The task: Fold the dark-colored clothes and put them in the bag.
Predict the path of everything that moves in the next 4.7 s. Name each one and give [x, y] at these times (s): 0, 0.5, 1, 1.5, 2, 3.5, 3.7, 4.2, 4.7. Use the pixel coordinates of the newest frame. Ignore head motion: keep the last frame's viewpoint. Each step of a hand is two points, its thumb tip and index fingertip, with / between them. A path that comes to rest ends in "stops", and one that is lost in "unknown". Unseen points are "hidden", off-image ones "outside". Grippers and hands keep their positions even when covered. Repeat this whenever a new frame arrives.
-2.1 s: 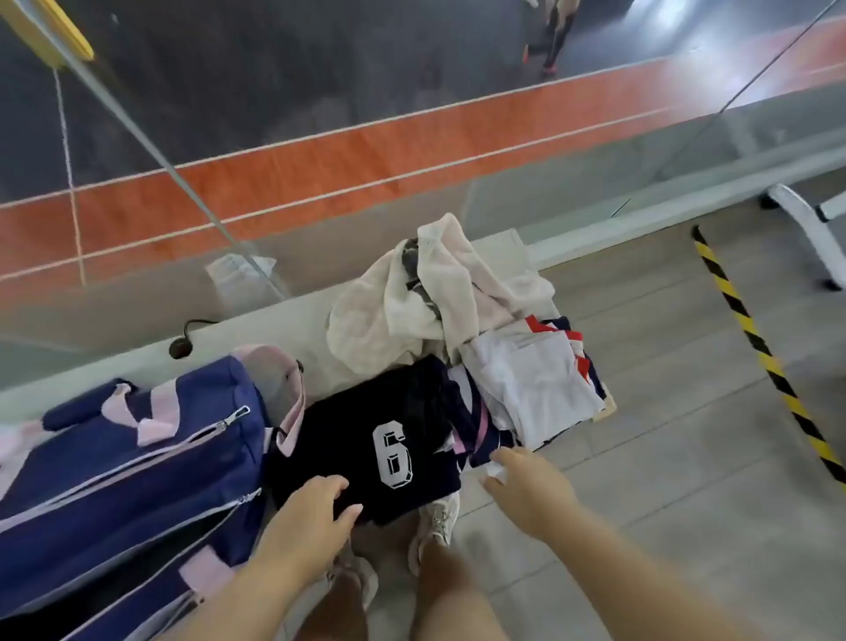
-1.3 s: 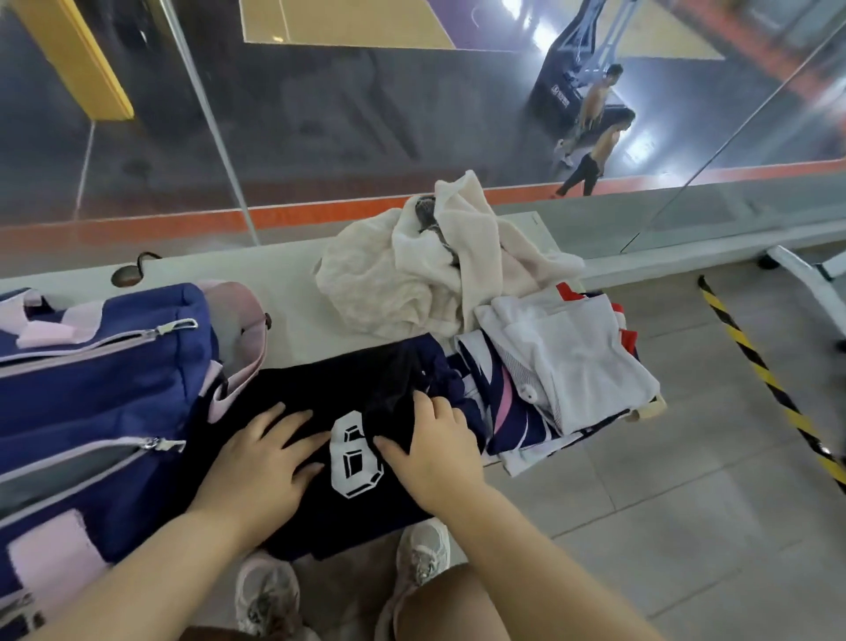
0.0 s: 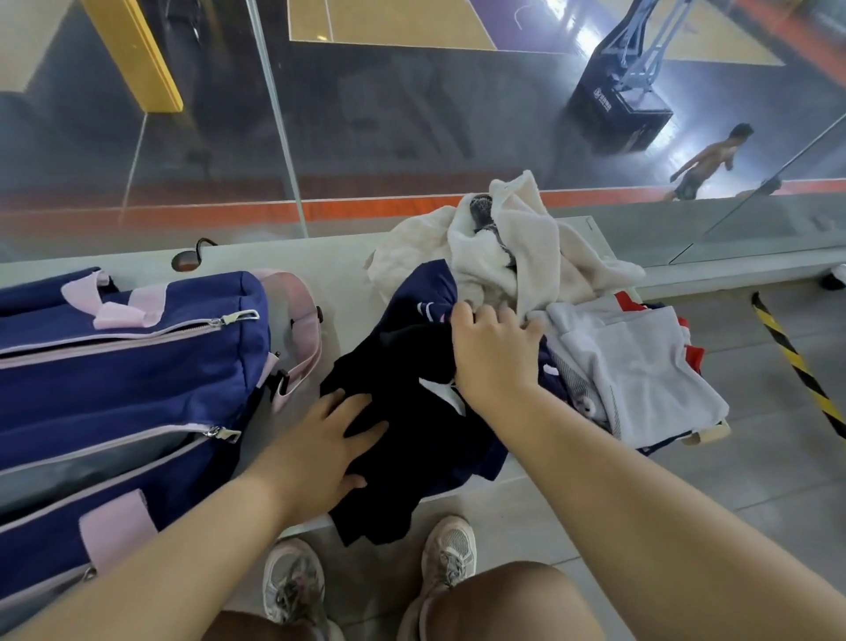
black and navy clothes: [410, 403] [396, 423] [403, 424] [414, 418] [416, 401] [183, 447] [167, 450] [100, 465] [82, 439]
navy duffel bag with pink straps: [126, 416] [126, 416] [126, 416] [126, 416] [126, 416] [70, 454] [65, 454] [83, 451] [116, 447]
left hand: [367, 477]/[386, 415] [331, 496]/[334, 438] [333, 554]/[365, 451] [404, 427]/[407, 351] [404, 416]/[405, 359] outside outside outside outside
right hand: [476, 357]/[468, 319] [357, 505]/[426, 380] [424, 456]/[422, 356] [396, 514]/[422, 365] [412, 472]/[445, 357] [130, 557]/[178, 381] [155, 551]/[135, 395] [63, 511]/[76, 422] [1, 507]/[118, 355]

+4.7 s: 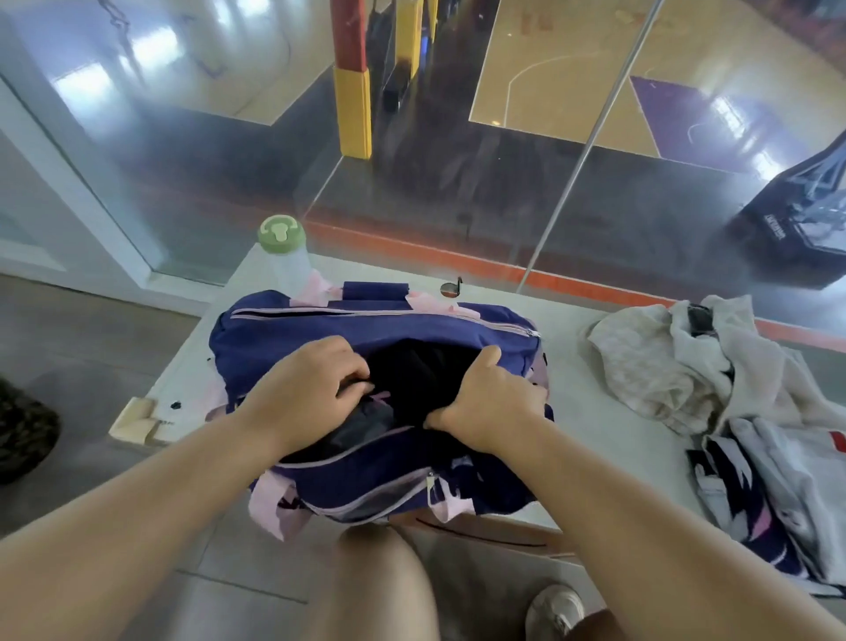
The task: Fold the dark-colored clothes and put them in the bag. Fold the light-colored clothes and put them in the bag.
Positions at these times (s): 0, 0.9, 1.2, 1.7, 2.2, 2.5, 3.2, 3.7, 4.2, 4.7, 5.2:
black and navy clothes: [430, 390] [411, 390] [412, 359] [420, 378] [427, 404] [451, 415] stops
white clothes with red, navy and pink trim: [780, 502] [780, 502] [780, 502] [780, 502] [780, 502] [780, 502] [780, 502] [842, 513] [802, 527] [789, 530] [772, 526]
navy duffel bag with pink straps: [374, 403] [380, 396] [397, 385] [401, 392] [397, 403] [381, 406] [426, 373] stops
left hand: [369, 383]/[367, 381] [372, 524]/[394, 532] [354, 480]/[387, 482] [380, 431]/[395, 386] [383, 443]/[397, 437] [422, 469]/[421, 457] [749, 540]/[729, 522] [734, 502]/[838, 474] [733, 585]/[744, 527] [800, 583]/[763, 540] [744, 561]/[751, 527]
right hand: [426, 412]/[486, 347] [415, 290]/[446, 324] [408, 351]/[478, 340] [463, 414]/[446, 361] [477, 438]/[451, 401] [521, 466]/[507, 444] outside [792, 548]/[804, 499] [803, 609]/[809, 532] [786, 617]/[791, 572] [785, 634]/[791, 574]

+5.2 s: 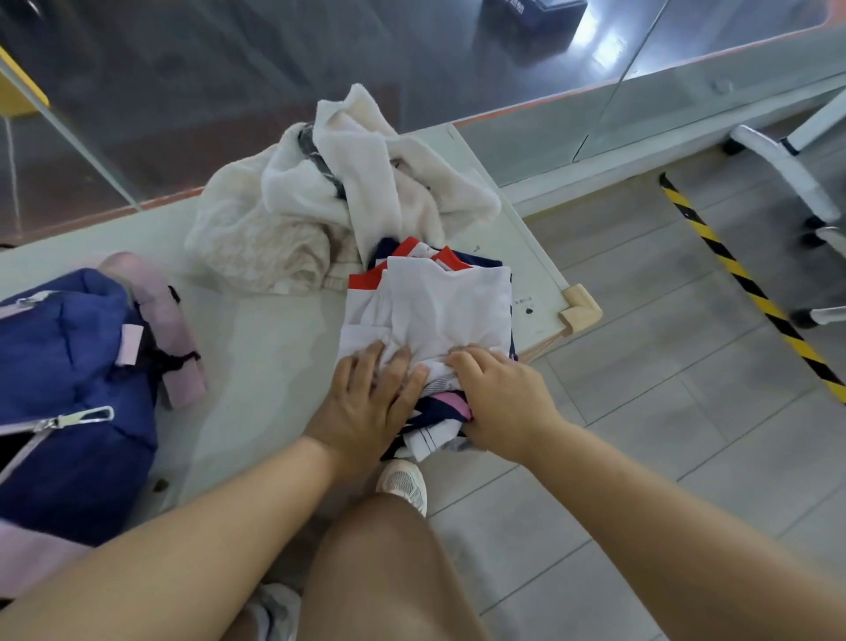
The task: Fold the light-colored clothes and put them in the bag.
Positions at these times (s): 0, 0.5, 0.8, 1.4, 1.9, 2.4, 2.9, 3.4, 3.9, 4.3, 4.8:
white clothes with red, navy and pink trim: [426, 341] [429, 333] [415, 338] [420, 335] [419, 352] [413, 381] [357, 393] outside outside outside outside
navy duffel bag with pink straps: [73, 410] [73, 410] [73, 410] [73, 410] [73, 410] [73, 410] [73, 410] [73, 410] [69, 449] [81, 442] [87, 435]
left hand: [406, 396]/[409, 355] [402, 394]/[416, 365] [418, 382]/[418, 370] [402, 320]/[436, 282] [409, 364]/[432, 330] [398, 406]/[403, 354] [220, 457]/[224, 391] outside outside outside outside
right hand: [463, 435]/[455, 375] [436, 486]/[459, 358] [425, 406]/[438, 352] [424, 351]/[418, 275] [426, 382]/[419, 316] [423, 430]/[426, 347] [371, 419]/[371, 349] outside outside outside outside

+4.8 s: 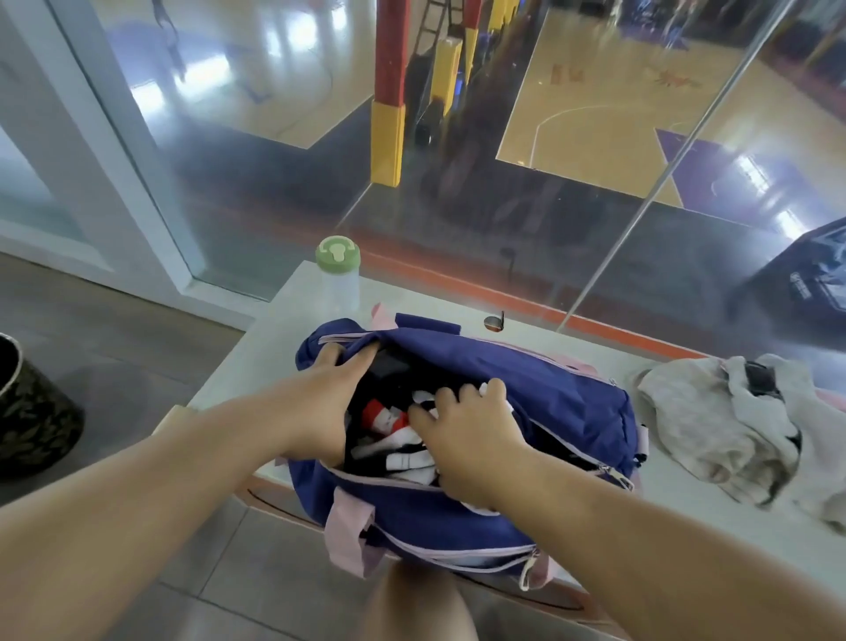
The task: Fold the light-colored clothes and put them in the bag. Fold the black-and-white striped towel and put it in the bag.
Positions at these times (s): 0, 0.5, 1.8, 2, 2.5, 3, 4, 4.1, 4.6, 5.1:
white clothes with red, navy and pink trim: [403, 439] [385, 446] [449, 440] stops
white towel with black stripe: [791, 420] [791, 420] [791, 420] [785, 427] [748, 431] [776, 442] outside outside outside outside
navy duffel bag with pink straps: [456, 443] [453, 448] [672, 624] stops
left hand: [348, 443]/[387, 333] [339, 453]/[370, 348] [768, 490]/[745, 474] [812, 425]/[796, 424] [759, 404]/[767, 404] [826, 425]/[788, 413] outside outside outside outside
right hand: [441, 455]/[418, 401] [410, 468]/[388, 406] outside outside [796, 403]/[817, 432] outside outside outside outside outside

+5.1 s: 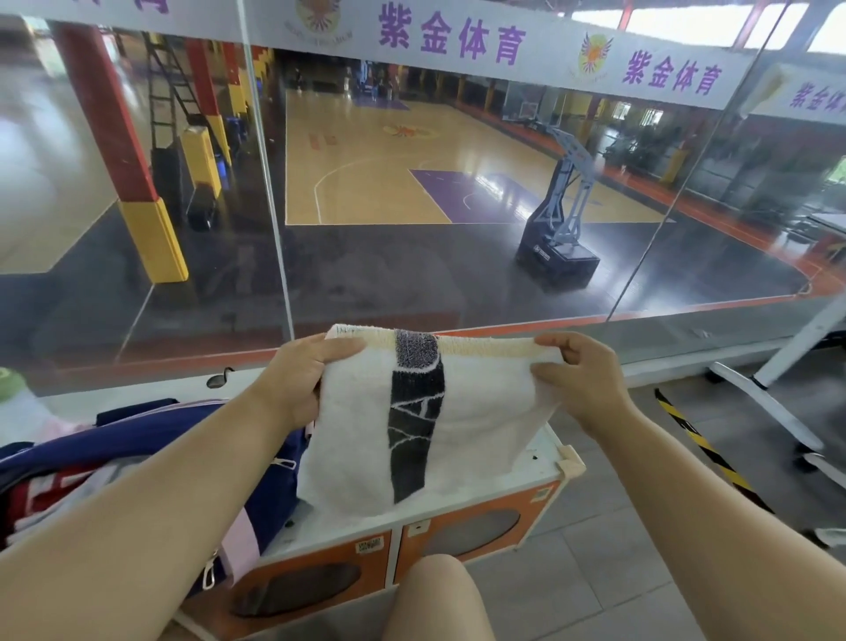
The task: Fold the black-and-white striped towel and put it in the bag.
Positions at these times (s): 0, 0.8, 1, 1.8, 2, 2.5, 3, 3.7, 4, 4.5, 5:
white towel with black stripe: [419, 416] [403, 420] [409, 411] [430, 414] [420, 416] [428, 405] [450, 407] [464, 449] [472, 365] [465, 428] [468, 470]
left hand: [363, 347]/[370, 348] [313, 355]/[301, 339] [287, 303]/[298, 314] [303, 333]/[300, 318] [295, 324]/[306, 301] [302, 285]/[301, 274] [327, 310]/[321, 284] [345, 310]/[342, 301] [364, 263]/[368, 261] [370, 442]/[370, 443] [382, 446]/[379, 452]
right hand: [533, 367]/[534, 345] [518, 352]/[521, 322] [532, 324]/[531, 320] [561, 334]/[549, 309] [556, 321]/[557, 316] [580, 354]/[559, 315] [594, 338]/[596, 319] [622, 370]/[643, 369] [604, 326]/[620, 318] [581, 445]/[580, 439] [571, 466]/[571, 465]

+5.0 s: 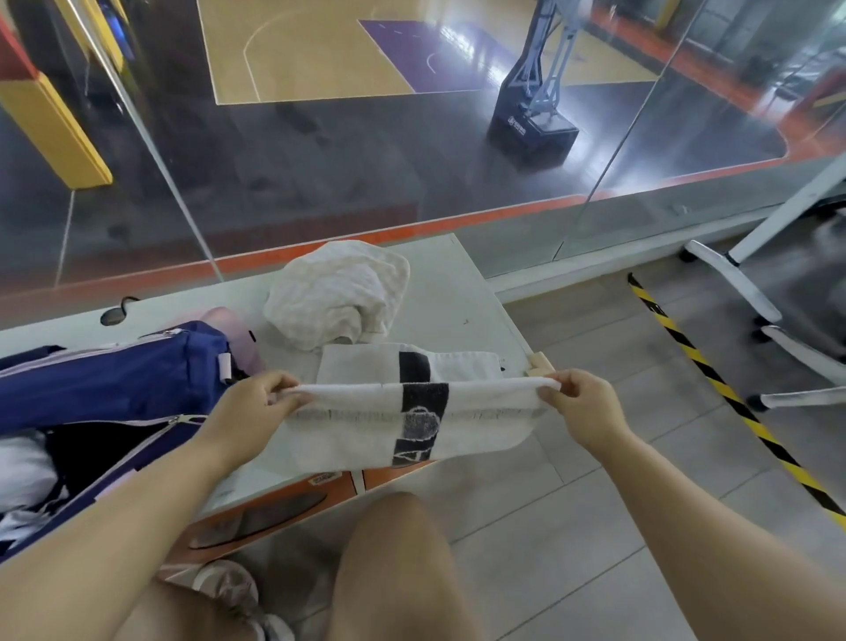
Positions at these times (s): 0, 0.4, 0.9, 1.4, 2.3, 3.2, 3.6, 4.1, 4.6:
white towel with black stripe: [420, 410] [411, 388] [410, 395] [411, 398] [407, 404] [401, 369] [404, 397] [402, 428] [405, 450]
left hand: [310, 393]/[308, 400] [325, 331]/[319, 331] [332, 412]/[315, 404] [336, 415]/[326, 416] [328, 421]/[320, 431] [254, 326]/[245, 318] [249, 360]/[244, 356] [242, 371]/[242, 362] [291, 420]/[291, 417]
right hand: [542, 389]/[542, 388] [510, 337]/[516, 332] [482, 398]/[505, 398] [492, 415]/[506, 420] [500, 391]/[512, 390] [538, 318]/[561, 309] [559, 324]/[569, 315] [550, 365]/[548, 360] [523, 415]/[531, 415]

